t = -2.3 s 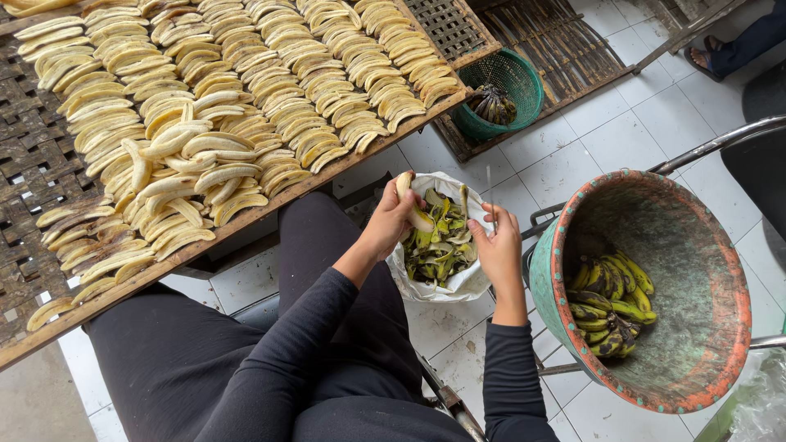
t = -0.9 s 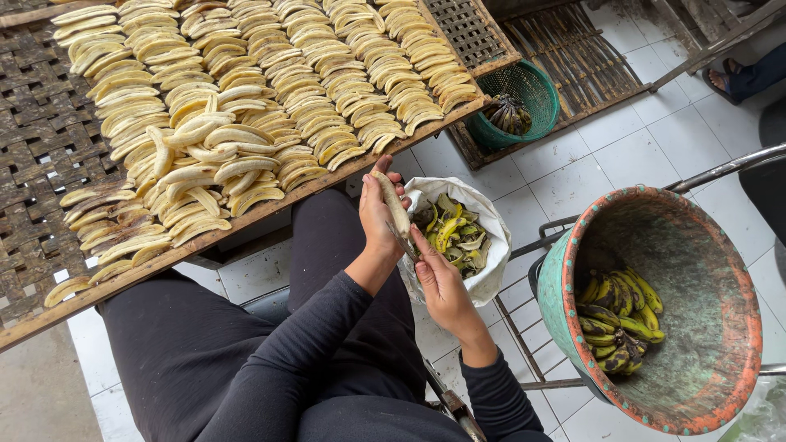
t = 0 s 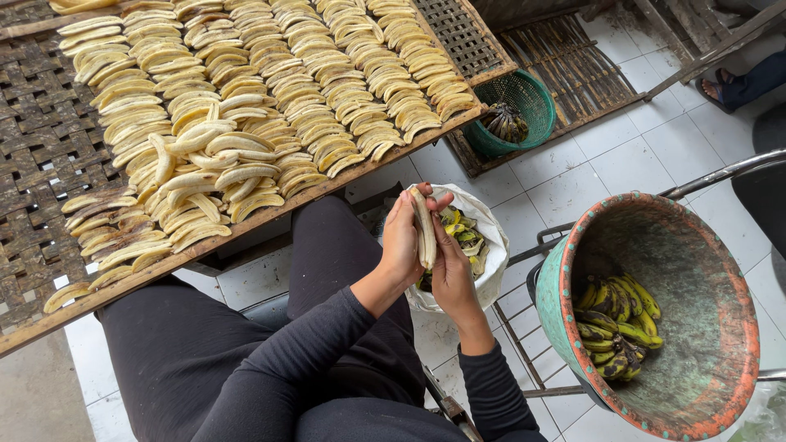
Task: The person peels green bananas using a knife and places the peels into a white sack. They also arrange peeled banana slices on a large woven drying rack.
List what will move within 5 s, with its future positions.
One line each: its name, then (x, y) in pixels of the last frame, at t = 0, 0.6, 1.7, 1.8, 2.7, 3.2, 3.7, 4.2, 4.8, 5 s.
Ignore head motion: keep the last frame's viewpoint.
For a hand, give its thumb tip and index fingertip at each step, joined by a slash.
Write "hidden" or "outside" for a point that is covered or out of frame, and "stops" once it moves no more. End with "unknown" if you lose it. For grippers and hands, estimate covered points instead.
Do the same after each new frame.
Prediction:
dark-handled knife: (384, 230) (369, 216) (350, 135) (352, 137) (356, 127) (372, 157) stops
peeled banana: (424, 228) (358, 221) (178, 224) (169, 215) (174, 222) (179, 228) (170, 226) stops
peeled banana: (161, 160) (161, 160) (161, 160) (161, 160) (161, 160) (161, 160) (174, 176) (120, 194) (30, 204) (44, 200)
left hand: (404, 193)/(428, 190) (361, 212)/(370, 215) (127, 219)/(132, 205) (131, 214)/(128, 209) (117, 213)/(120, 209) (136, 221)/(128, 205) (220, 204)/(191, 174) (171, 196)/(170, 191) (88, 214)/(63, 211) (104, 215)/(72, 209)
right hand: (434, 245)/(432, 215) (367, 232)/(359, 195) (345, 152)/(346, 123) (346, 153)/(347, 124) (344, 143)/(347, 116) (292, 134)/(299, 120) (230, 189)/(221, 177) (211, 165)/(205, 155) (124, 199)/(127, 196) (174, 185)/(174, 171)

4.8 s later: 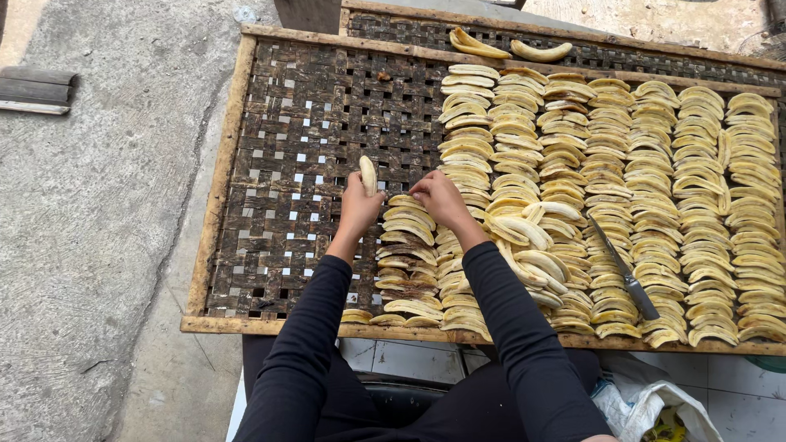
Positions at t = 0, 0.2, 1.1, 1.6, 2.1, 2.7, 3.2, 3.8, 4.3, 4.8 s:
peeled banana: (367, 176) (377, 178) (364, 168) (347, 147) (405, 158) (391, 165) hidden hidden hidden hidden
peeled banana: (521, 230) (521, 230) (521, 230) (521, 230) (521, 230) (500, 208) (383, 150) (391, 115) (415, 133) (396, 133)
left hand: (382, 192)/(364, 174) (391, 198)/(372, 178) (359, 160)/(367, 158) (360, 153)/(342, 139) (395, 152)/(396, 147) (453, 185)/(429, 157) (386, 150)/(393, 156) (383, 122)/(385, 113) (417, 132)/(418, 124) (472, 180)/(471, 165)
right hand: (415, 197)/(415, 192) (464, 213)/(468, 198) (413, 186)/(414, 181) (407, 168)/(402, 161) (433, 170)/(431, 160) (502, 221)/(511, 206) (393, 162)/(390, 149) (412, 148)/(411, 143) (511, 193)/(503, 178) (495, 214)/(493, 202)

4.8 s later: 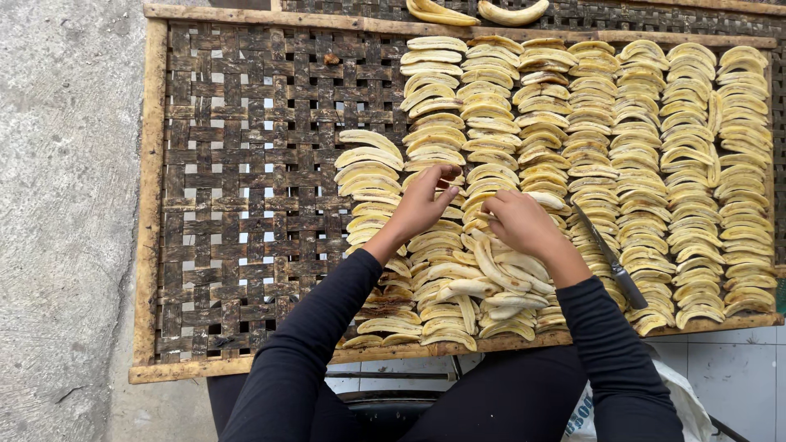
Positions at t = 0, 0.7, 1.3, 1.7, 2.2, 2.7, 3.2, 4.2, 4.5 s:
peeled banana: (547, 200) (525, 198) (537, 172) (417, 104) (384, 116) hidden hidden hidden hidden
left hand: (462, 190)/(459, 170) (365, 123)/(366, 113) (450, 156)/(440, 112) (405, 111)/(407, 103) (373, 109)/(374, 105) (362, 103)/(350, 76) (395, 114)/(394, 93) (429, 116)/(434, 111) (366, 77)/(363, 73)
right hand: (488, 223)/(486, 210) (531, 196)/(532, 178) (523, 174)/(524, 165) (525, 210)/(533, 186) (530, 198)/(529, 191) (399, 85)/(394, 81) (512, 160)/(510, 149) (546, 228)/(545, 213) (561, 247)/(561, 234)

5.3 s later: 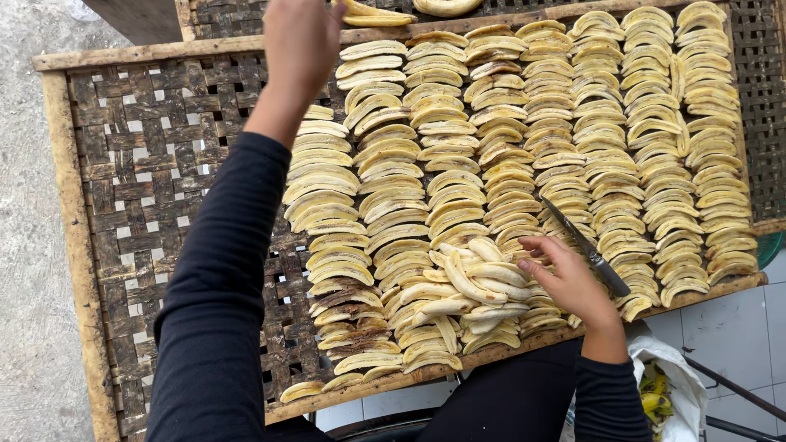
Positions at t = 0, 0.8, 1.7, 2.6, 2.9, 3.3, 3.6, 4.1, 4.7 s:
peeled banana: (488, 252) (476, 258) (253, 87) (295, 65) (300, 73) (282, 76) (282, 76) (282, 76) hidden
left hand: (374, 39)/(354, 21) (450, 274)/(441, 252) (254, 100)/(250, 90) (281, 68)/(272, 42) (276, 63)/(276, 44) (381, 239)/(376, 216) (393, 308)/(381, 273) (422, 296)/(425, 266) (415, 301)/(423, 280)
right hand: (518, 263)/(520, 241) (493, 258)/(480, 242) (298, 79)/(300, 73) (316, 57)/(310, 51) (344, 88)/(341, 80) (434, 323)/(424, 297) (427, 307)/(433, 291) (345, 120)/(349, 114) (314, 74)/(313, 62)

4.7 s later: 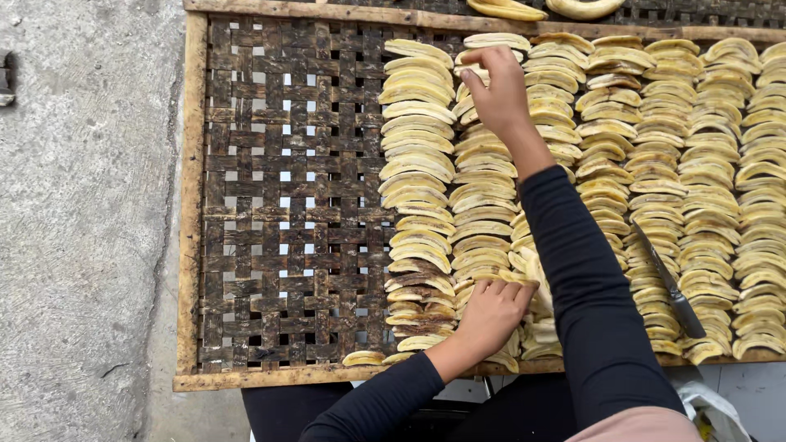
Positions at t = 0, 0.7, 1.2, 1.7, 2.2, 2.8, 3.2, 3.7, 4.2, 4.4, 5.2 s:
peeled banana: hidden hidden hidden hidden (510, 319) (334, 350) (112, 356) (275, 320) (351, 344) (348, 343) (363, 355)
peeled banana: hidden (571, 321) (571, 321) (571, 321) (571, 321) (571, 321) (571, 321) (571, 321) (546, 334) (541, 327) (563, 329)
left hand: (514, 308)/(526, 290) (435, 61)/(440, 43) (408, 31)/(407, 20) (427, 40)/(423, 27) (516, 362)/(519, 347) (331, 352)/(340, 331) (142, 365)/(128, 337) (259, 338)/(263, 321) (343, 340)/(346, 331) (343, 340)/(342, 332) (357, 352)/(359, 342)
right hand: (465, 79)/(467, 68) (612, 328)/(607, 315) (615, 311)/(612, 300) (574, 309)/(588, 281) (589, 322)/(585, 296) (351, 359)/(347, 333) (268, 355)/(258, 342) (347, 344)/(350, 326) (560, 345)/(570, 327) (560, 355)/(558, 328) (569, 353)/(577, 345)

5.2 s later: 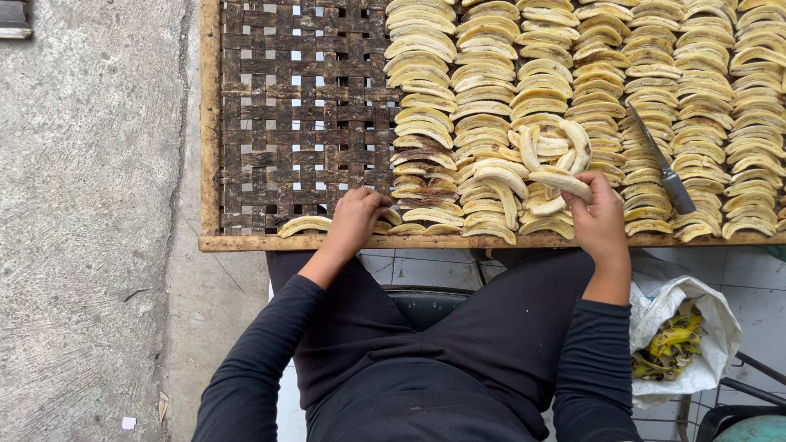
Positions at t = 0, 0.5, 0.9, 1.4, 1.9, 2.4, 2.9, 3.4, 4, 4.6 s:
peeled banana: (560, 183) (371, 175) (332, 167) (340, 188) (351, 168) (370, 188) (358, 187) (358, 187) (358, 187) hidden
peeled banana: (501, 176) (501, 176) (501, 176) (501, 176) (501, 176) (501, 176) (488, 178) (499, 183) (377, 116) (344, 133)
left hand: (385, 208)/(386, 201) (374, 186)/(374, 161) (324, 176)/(320, 168) (344, 204)/(327, 194) (345, 166)/(341, 158) (352, 188)/(350, 181) (430, 203)/(426, 185) (471, 218)/(465, 195) (337, 156)/(332, 152) (336, 138)/(324, 126)
right hand: (564, 190)/(571, 184) (383, 187)/(381, 166) (336, 181)/(337, 167) (365, 189)/(360, 181) (367, 175)/(364, 161) (544, 171)/(553, 153) (507, 189)/(505, 173) (492, 199)/(502, 182) (379, 130)/(384, 114) (353, 140)/(348, 127)

